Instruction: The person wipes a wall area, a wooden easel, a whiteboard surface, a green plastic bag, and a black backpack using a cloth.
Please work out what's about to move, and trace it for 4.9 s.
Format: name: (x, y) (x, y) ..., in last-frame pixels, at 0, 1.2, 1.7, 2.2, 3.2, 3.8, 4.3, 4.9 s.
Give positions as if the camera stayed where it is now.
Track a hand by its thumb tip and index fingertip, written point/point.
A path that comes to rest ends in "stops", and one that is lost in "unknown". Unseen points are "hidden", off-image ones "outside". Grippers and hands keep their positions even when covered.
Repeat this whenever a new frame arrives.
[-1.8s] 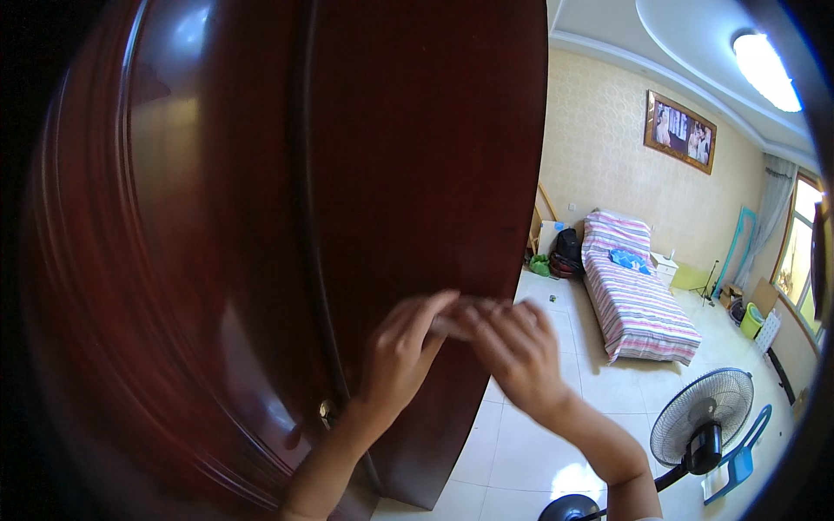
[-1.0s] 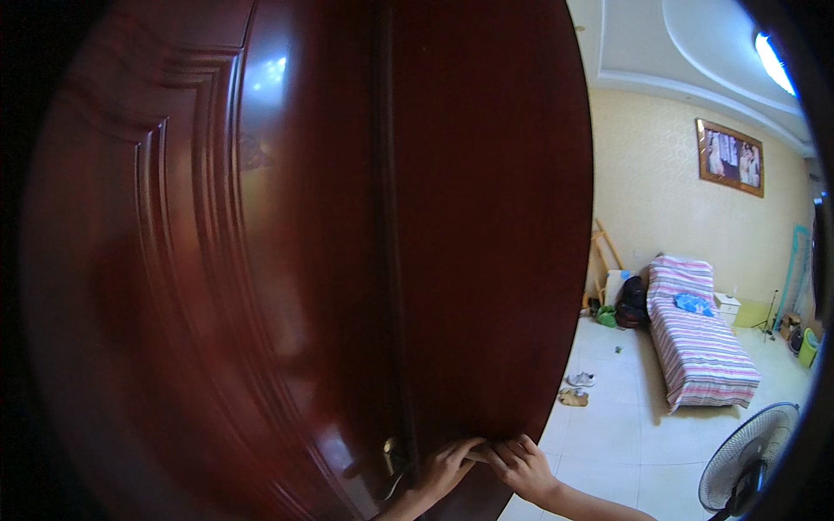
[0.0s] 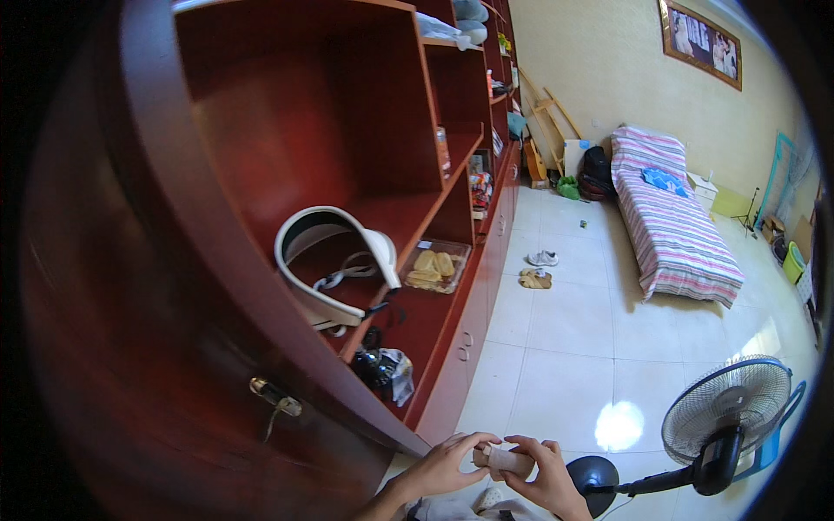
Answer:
beige cleaning cloth: (504, 461) (581, 260) (608, 222) (625, 180) (621, 135) (624, 133) (621, 111) (607, 108)
left hand: (496, 475)/(502, 444) (581, 263)/(580, 253) (600, 224)/(599, 220) (609, 177)/(611, 180) (616, 132)/(617, 133) (621, 134)/(620, 136) (613, 126)/(612, 125) (603, 115)/(604, 121)
right hand: (502, 471)/(505, 440) (592, 264)/(592, 267) (614, 225)/(608, 227) (631, 178)/(625, 183) (633, 150)/(638, 149) (629, 133)/(630, 131) (623, 106)/(623, 109) (607, 96)/(607, 99)

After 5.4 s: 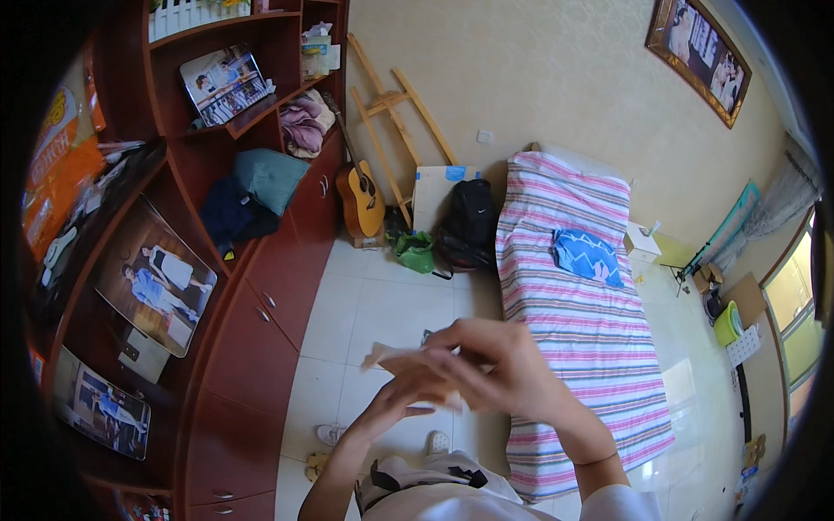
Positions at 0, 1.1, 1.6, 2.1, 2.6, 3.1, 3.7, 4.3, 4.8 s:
beige cleaning cloth: (414, 367) (506, 338) (501, 346) (443, 268) (399, 202) (403, 140) (445, 122) (463, 120) (480, 135)
left hand: (431, 383)/(442, 378) (494, 388)/(485, 344) (495, 357)/(491, 346) (436, 263)/(430, 259) (398, 189)/(400, 183) (397, 135)/(396, 130) (366, 85)/(369, 87) (402, 50)/(403, 46) (469, 87)/(465, 81)
right hand: (447, 361)/(444, 351) (550, 316)/(544, 296) (516, 356)/(510, 335) (452, 263)/(448, 264) (406, 203)/(399, 206) (408, 140)/(402, 144) (459, 115)/(452, 118) (473, 116)/(467, 121) (484, 133)/(485, 137)

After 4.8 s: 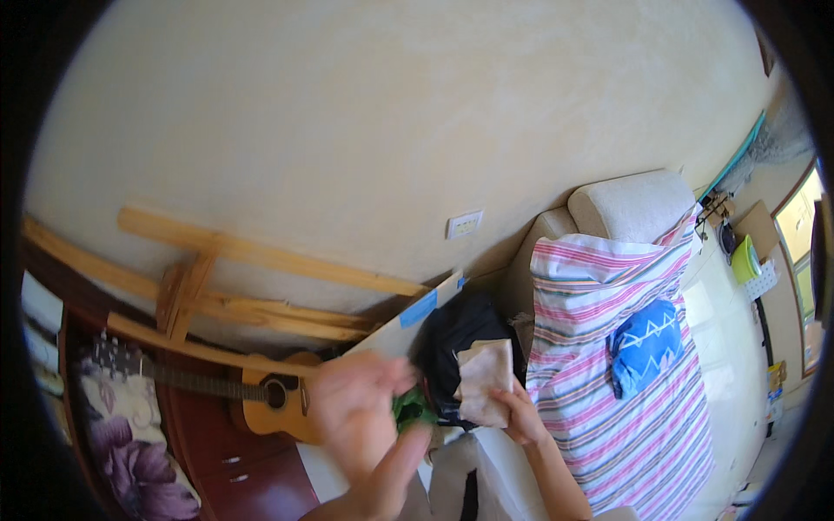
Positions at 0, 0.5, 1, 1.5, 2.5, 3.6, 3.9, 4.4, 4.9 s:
beige cleaning cloth: (483, 382) (478, 287) (498, 206) (461, 212) (479, 212) (435, 258) (448, 249) (472, 206) (473, 209)
left hand: (424, 442)/(362, 361) (478, 276)/(494, 266) (500, 228)/(513, 217) (454, 235)/(472, 223) (484, 232)/(492, 222) (436, 277)/(449, 266) (452, 267)/(466, 256) (467, 231)/(485, 218) (466, 234)/(482, 224)
right hand: (499, 391)/(496, 366) (483, 291)/(479, 281) (477, 231)/(506, 211) (452, 222)/(464, 217) (455, 232)/(477, 220) (440, 291)/(444, 263) (462, 278)/(460, 257) (473, 235)/(477, 215) (467, 234)/(478, 214)

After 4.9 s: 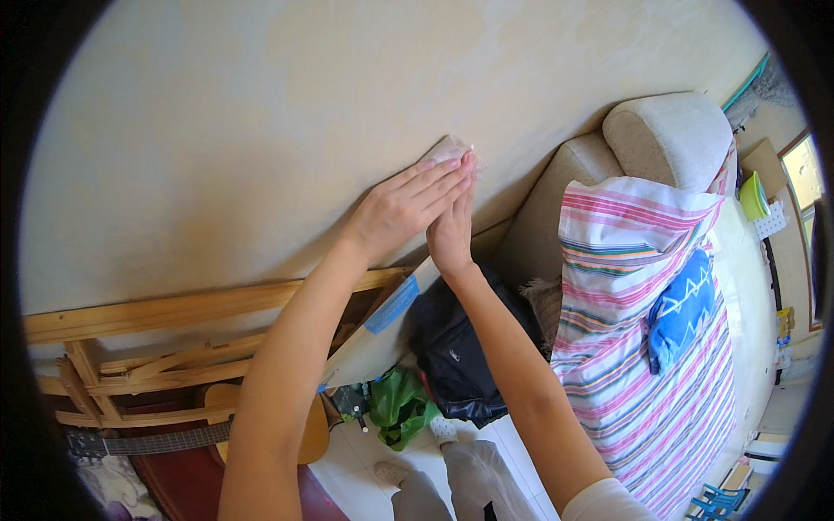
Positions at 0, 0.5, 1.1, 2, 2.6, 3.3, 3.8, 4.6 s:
beige cleaning cloth: (450, 160) (405, 236) (433, 284) (446, 188) (426, 265) (424, 187) (401, 246) (387, 245)
left hand: (442, 208)/(469, 187) (406, 268)/(425, 249) (424, 289)/(436, 272) (435, 190)/(418, 202) (412, 254)/(401, 260) (417, 184)/(413, 217) (374, 258)/(376, 239) (369, 274)/(385, 250)
right hand: (445, 203)/(461, 168) (420, 272)/(423, 242) (455, 294)/(445, 274) (459, 177)/(468, 192) (437, 253)/(447, 258) (446, 180)/(454, 193) (435, 247)/(432, 236) (417, 271)/(403, 254)

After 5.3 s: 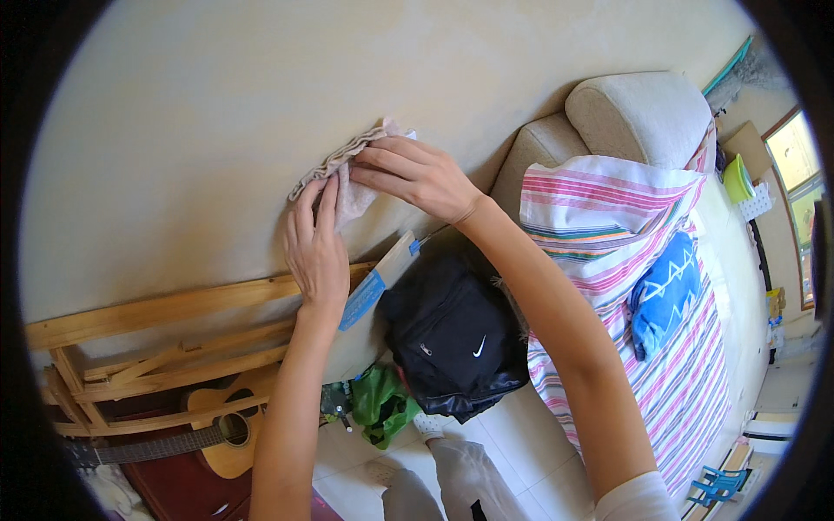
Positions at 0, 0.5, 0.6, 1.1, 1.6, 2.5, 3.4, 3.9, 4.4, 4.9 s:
beige cleaning cloth: (349, 172) (359, 168) (360, 168) (444, 208) (296, 406) outside outside outside (91, 448) (88, 427)
left hand: (332, 225)/(339, 178) (338, 213)/(345, 172) (348, 209)/(353, 168) (422, 242)/(434, 210) (266, 416)/(272, 394) outside outside outside (120, 469)/(94, 456) (116, 450)/(92, 433)
right hand: (395, 191)/(363, 177) (400, 187)/(374, 172) (409, 186)/(383, 170) (491, 229)/(468, 204) (333, 388)/(321, 376) outside outside outside (114, 480)/(105, 469) (105, 450)/(95, 440)

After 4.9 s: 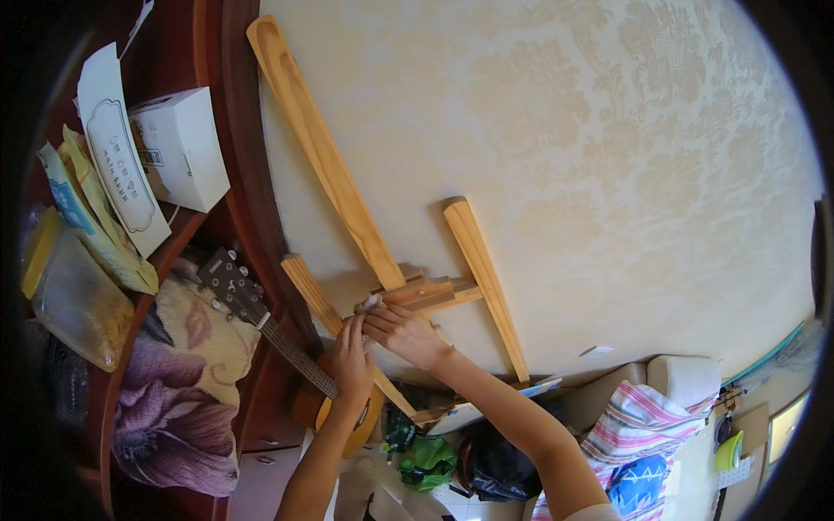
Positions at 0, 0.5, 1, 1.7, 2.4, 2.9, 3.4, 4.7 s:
beige cleaning cloth: (367, 310) (411, 305) (482, 302) (359, 304) (418, 271) (433, 281) (331, 145) (419, 226)
left hand: (371, 348)/(366, 317) (409, 336)/(404, 308) (474, 329)/(482, 293) (366, 331)/(355, 296) (420, 305)/(424, 272) (430, 316)/(437, 280) (333, 191)/(342, 145) (397, 269)/(416, 232)
right hand: (391, 345)/(373, 326) (430, 343)/(415, 326) (498, 323)/(486, 305) (378, 324)/(364, 305) (440, 308)/(424, 280) (455, 312)/(441, 287) (363, 204)/(344, 163) (436, 268)/(424, 239)

